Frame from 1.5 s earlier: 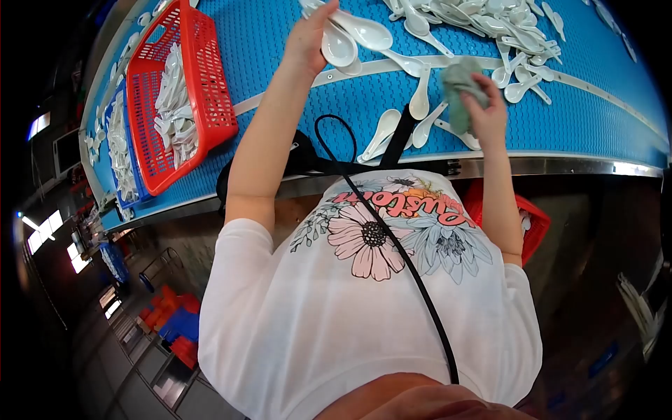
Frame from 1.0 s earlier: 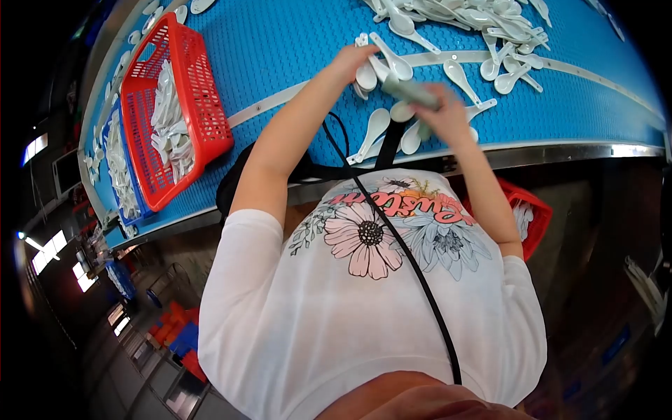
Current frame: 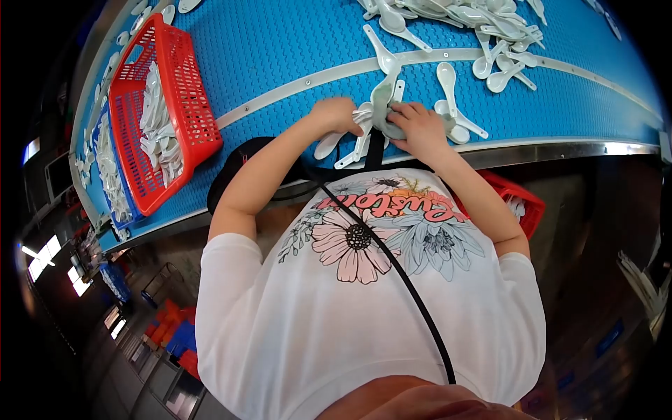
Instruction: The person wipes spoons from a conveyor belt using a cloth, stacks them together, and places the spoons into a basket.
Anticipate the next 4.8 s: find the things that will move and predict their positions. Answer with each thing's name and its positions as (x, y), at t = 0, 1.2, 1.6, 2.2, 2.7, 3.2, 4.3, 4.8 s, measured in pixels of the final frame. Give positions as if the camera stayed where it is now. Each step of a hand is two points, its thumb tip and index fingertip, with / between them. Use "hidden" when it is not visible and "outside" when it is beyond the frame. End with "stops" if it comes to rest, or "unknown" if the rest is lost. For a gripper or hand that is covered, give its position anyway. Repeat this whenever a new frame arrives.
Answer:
green cloth: (385, 103) (499, 125) stops
bunch of white spoons: (349, 126) (127, 113) (156, 108) hidden hidden hidden hidden hidden
white ceramic spoon: (355, 153) (355, 153) (355, 153) (355, 153) (355, 153) (355, 153) (355, 153) (354, 138)
white ceramic spoon: (456, 130) (456, 130) (456, 130) (456, 130) (456, 130) (456, 130) (438, 120) (431, 110)
white ceramic spoon: (448, 86) (458, 88) (439, 113) (377, 89) (371, 56) (381, 54) hidden hidden
white ceramic spoon: (462, 120) (462, 120) (433, 117) (341, 97) (329, 66) (365, 47) hidden hidden
white ceramic spoon: (403, 132) (403, 132) (403, 132) (363, 97) (353, 64) (372, 54) hidden hidden
white ceramic spoon: (398, 92) (398, 92) (398, 92) (345, 86) (331, 69) (361, 49) hidden hidden
left hand: (360, 136)/(346, 122) (127, 111)/(128, 113) (168, 103)/(152, 111) (168, 104)/(156, 109) (168, 103)/(158, 108) (199, 75)/(187, 66) (242, 64)/(213, 49) (348, 139)/(344, 132)
right hand: (399, 139)/(393, 118) (460, 90)/(463, 80) (447, 120)/(449, 106) (405, 92)/(394, 81) (377, 68)/(380, 47) (372, 68)/(382, 50) (445, 131)/(445, 118) (442, 106)/(428, 100)

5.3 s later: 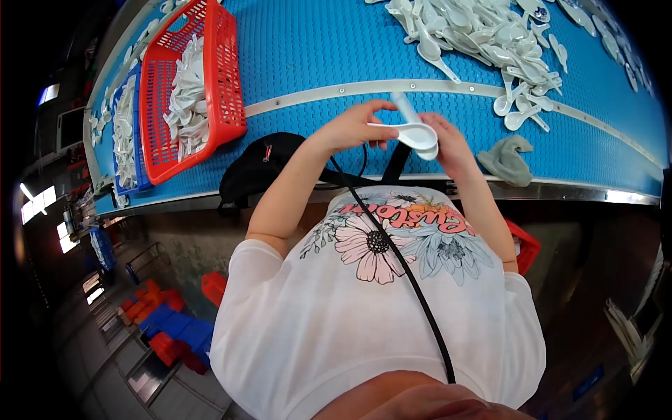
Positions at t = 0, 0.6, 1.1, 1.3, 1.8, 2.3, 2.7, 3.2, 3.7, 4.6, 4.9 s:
green cloth: (506, 161) (498, 157) (413, 131) (447, 134) (503, 124) (473, 133) (452, 68) (417, 73) (373, 64) (347, 88) (426, 64)
white ceramic spoon: (407, 133) (402, 104) (375, 124) (224, 83) hidden hidden hidden hidden hidden hidden hidden
white ceramic spoon: (416, 128) (395, 121) (354, 139) (236, 98) hidden hidden hidden hidden hidden hidden hidden
white ceramic spoon: hidden hidden hidden hidden hidden hidden (357, 42) (324, 73) (322, 75) (302, 75) (290, 90)
white ceramic spoon: hidden hidden hidden hidden hidden hidden (361, 58) (323, 87) (314, 104) (288, 93) (279, 103)
white ceramic spoon: hidden hidden hidden hidden hidden hidden (375, 65) (324, 98) stops
white ceramic spoon: hidden hidden hidden hidden hidden hidden (363, 71) (356, 84) stops
left hand: (395, 131)/(398, 123) (386, 100)/(386, 105) (358, 123)/(351, 123) (214, 99)/(220, 101) (270, 44)/(254, 26) (403, 24)/(416, 16) (362, 60)/(358, 53) (326, 80)/(324, 80) (320, 96)/(318, 88) (279, 79)/(282, 80) (262, 75)/(277, 81)
right hand: (431, 117)/(418, 117) (499, 155)/(508, 142) (416, 131)/(418, 111) (447, 130)/(455, 116) (517, 128)/(496, 107) (481, 130)/(475, 120) (445, 72)/(454, 59) (424, 81)/(427, 70) (383, 75)/(376, 60) (359, 109)/(355, 98) (431, 63)/(434, 58)

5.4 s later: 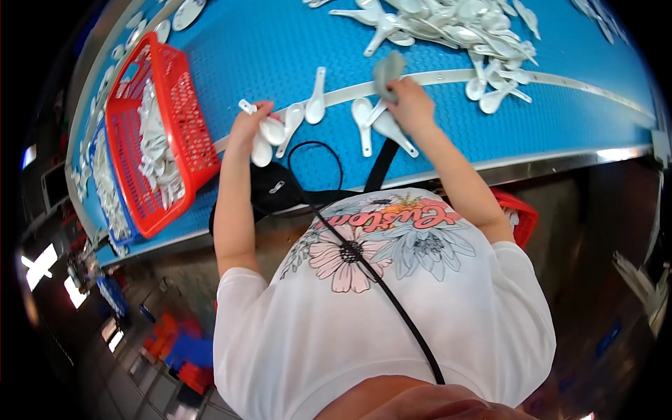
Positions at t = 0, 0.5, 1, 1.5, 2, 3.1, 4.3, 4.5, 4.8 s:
green cloth: (390, 76) (471, 91) (484, 105) (463, 107) (509, 131) (521, 135) stops
white ceramic spoon: (270, 128) (276, 144) (280, 130) (310, 93) (195, 121) hidden hidden hidden hidden
white ceramic spoon: (259, 145) (274, 148) (281, 136) (309, 100) (199, 129) hidden hidden hidden hidden
white ceramic spoon: (291, 125) (296, 125) (290, 111) (316, 92) (190, 108) hidden hidden hidden hidden
white ceramic spoon: (316, 99) (316, 99) (316, 99) (319, 97) (181, 101) hidden hidden hidden hidden
white ceramic spoon: (362, 122) (362, 122) (362, 122) (362, 122) (362, 122) (373, 116) (354, 110) (355, 109) (353, 100)
white ceramic spoon: (377, 111) (378, 133) (378, 133) (378, 133) (378, 133) (383, 129) (364, 112) (365, 108) (365, 103)
white ceramic spoon: hidden hidden hidden hidden (457, 114) (500, 129) (530, 144) (514, 131) (452, 115)
left hand: (271, 103)/(273, 105) (300, 126)/(291, 117) (303, 106)/(292, 103) (329, 98)/(309, 82) (194, 100)/(192, 94) (370, 134)/(364, 100) (362, 118)/(352, 102) (367, 119)/(364, 104) (354, 106)/(366, 109)
right hand: (388, 103)/(389, 88) (468, 96)/(479, 89) (488, 98)/(498, 89) (466, 116)/(472, 106) (509, 120)/(522, 112) (498, 130)/(488, 115) (527, 142)/(521, 125) (511, 126)/(499, 110) (444, 126)/(455, 106)

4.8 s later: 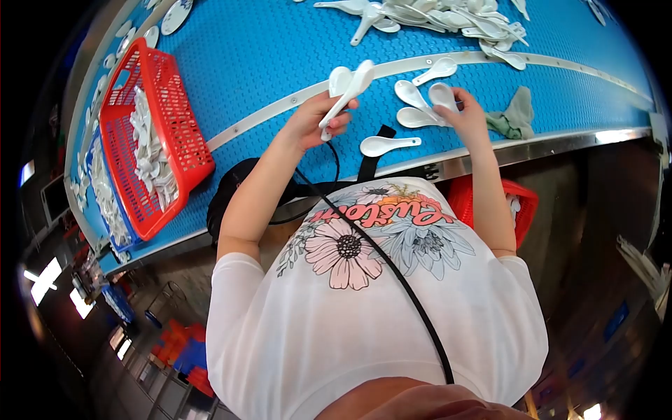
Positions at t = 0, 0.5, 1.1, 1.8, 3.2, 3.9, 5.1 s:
green cloth: (514, 115) (514, 115) (514, 115) (514, 115) (438, 142) (459, 110) (390, 140)
white ceramic spoon: (338, 86) (336, 92) (159, 95) hidden hidden hidden hidden
white ceramic spoon: (352, 89) (355, 89) (157, 89) hidden hidden hidden hidden
white ceramic spoon: (386, 145) (386, 145) (386, 145) (386, 145) (386, 145) (386, 141) (361, 109)
white ceramic spoon: (417, 118) (417, 118) (417, 118) (417, 118) hidden (414, 114) (367, 89)
white ceramic spoon: (415, 99) (389, 82) (163, 98) hidden hidden hidden hidden
white ceramic spoon: (438, 70) (438, 70) (432, 73) (455, 69) (392, 125) (383, 144) (351, 95)
white ceramic spoon: (443, 98) (408, 90) (166, 101) hidden hidden hidden hidden
left hand: (341, 93)/(354, 95) (362, 106)/(361, 96) (165, 98)/(173, 93) (239, 84)/(224, 72) (374, 134)/(380, 129) (367, 149)/(374, 133) (372, 120)/(374, 93)
right hand: (435, 109)/(446, 89) (393, 111)/(404, 82) (439, 78)/(436, 63) (462, 76)/(459, 68) (447, 129)/(449, 115) (414, 124)/(418, 114) (374, 112)/(375, 107)

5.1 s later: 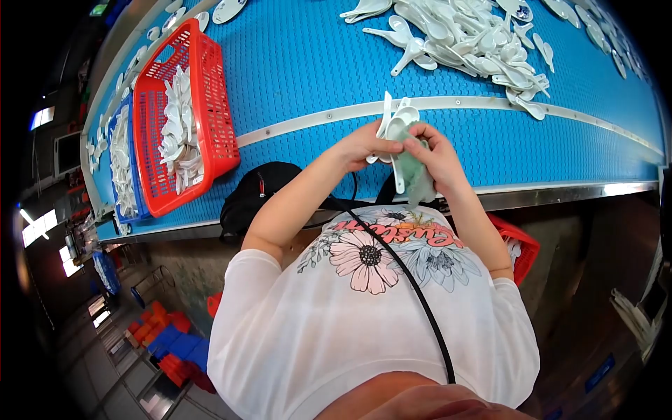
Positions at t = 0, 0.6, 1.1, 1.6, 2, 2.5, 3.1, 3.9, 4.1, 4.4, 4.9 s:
green cloth: (416, 168) (414, 129) (462, 178) (447, 147) (451, 143) (446, 147) (415, 100) (394, 164) stops
white ceramic spoon: (394, 136) (383, 163) (158, 130) hidden hidden hidden hidden hidden hidden hidden hidden
white ceramic spoon: (403, 119) (381, 136) (155, 127) hidden hidden hidden hidden hidden hidden hidden hidden
white ceramic spoon: (386, 122) (379, 125) (152, 130) hidden hidden hidden hidden hidden hidden hidden hidden
white ceramic spoon: hidden hidden hidden hidden hidden (302, 73) (272, 128) (266, 124) (252, 146) (188, 183) hidden
white ceramic spoon: hidden hidden hidden hidden hidden (306, 50) (274, 80) (279, 112) (263, 126) (191, 158) hidden
white ceramic spoon: hidden hidden hidden hidden hidden (404, 78) (404, 78) (404, 78) (398, 80) (414, 71) (348, 126)
white ceramic spoon: hidden hidden hidden hidden hidden hidden hidden hidden hidden (223, 134) (248, 106)
white ceramic spoon: hidden hidden hidden hidden hidden hidden (349, 100) (349, 100) (349, 100) (349, 100) (338, 114)
left hand: (403, 148)/(406, 124) (388, 163)/(397, 134) (163, 129)/(160, 125) (421, 47)/(425, 13) (453, 58)/(463, 36) (339, 87)/(337, 70) (279, 117)/(285, 118) (269, 112)/(278, 106) (247, 129)/(264, 114) (174, 167)/(188, 144) (275, 125)/(268, 107)
right hand: (407, 141)/(407, 137) (404, 136)/(402, 129) (459, 163)/(458, 160) (448, 137)/(449, 134) (452, 137)/(454, 134) (448, 133)/(450, 131) (417, 77)/(421, 67) (408, 126)/(414, 113) (395, 85)/(400, 72) (396, 85)/(402, 77) (346, 131)/(337, 120)

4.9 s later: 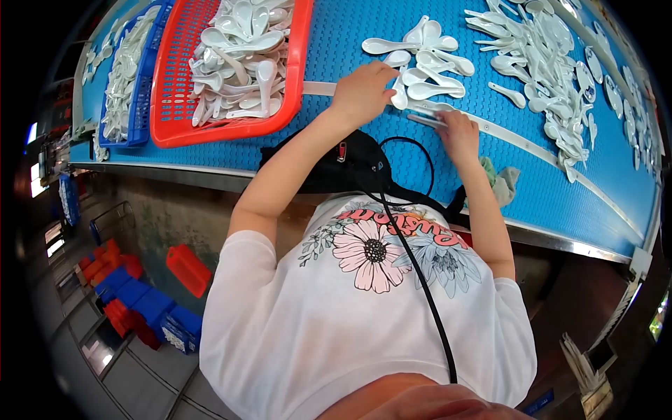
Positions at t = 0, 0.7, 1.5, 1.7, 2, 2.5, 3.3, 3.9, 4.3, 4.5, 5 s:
green cloth: (500, 183) (500, 183) (500, 183) (479, 183) (472, 118) (439, 123) (420, 128) (455, 123) (428, 109) (441, 48) (462, 71)
white ceramic spoon: (428, 122) (432, 137) (241, 63) hidden hidden hidden hidden hidden hidden hidden hidden
white ceramic spoon: (395, 60) (379, 81) (248, 24) hidden hidden hidden hidden hidden hidden hidden hidden
white ceramic spoon: (433, 108) (423, 134) (253, 74) hidden hidden hidden hidden hidden hidden hidden hidden
white ceramic spoon: (400, 90) (400, 90) (400, 90) (400, 90) (397, 90) (417, 115) (432, 122) stops
white ceramic spoon: hidden (457, 111) (457, 111) (457, 111) (460, 94) (461, 123) (461, 171) stops
white ceramic spoon: hidden hidden (432, 87) (432, 87) (432, 87) (432, 87) (432, 87) (432, 87) (440, 70) (450, 77) (450, 77)
white ceramic spoon: (385, 46) (385, 46) (385, 46) (385, 46) (385, 46) (385, 46) (385, 46) (387, 45) (391, 45) (388, 24) (409, 23)
left hand: (392, 92)/(393, 69) (374, 99)/(374, 85) (258, 46)/(247, 34) (275, 38)/(229, 24) (395, 76)/(377, 66) (415, 93)/(413, 99) (425, 83)/(410, 73) (387, 59)/(382, 55) (389, 55)/(384, 45) (395, 31)/(383, 30) (422, 40)/(404, 36)
right hand: (440, 130)/(440, 117) (434, 143)/(439, 130) (491, 163)/(497, 153) (481, 176)/(487, 167) (446, 121)/(451, 108) (433, 138)/(442, 115) (425, 136)/(423, 126) (452, 112)/(452, 104) (424, 105)/(424, 97) (432, 68)/(436, 57) (459, 80)/(470, 67)

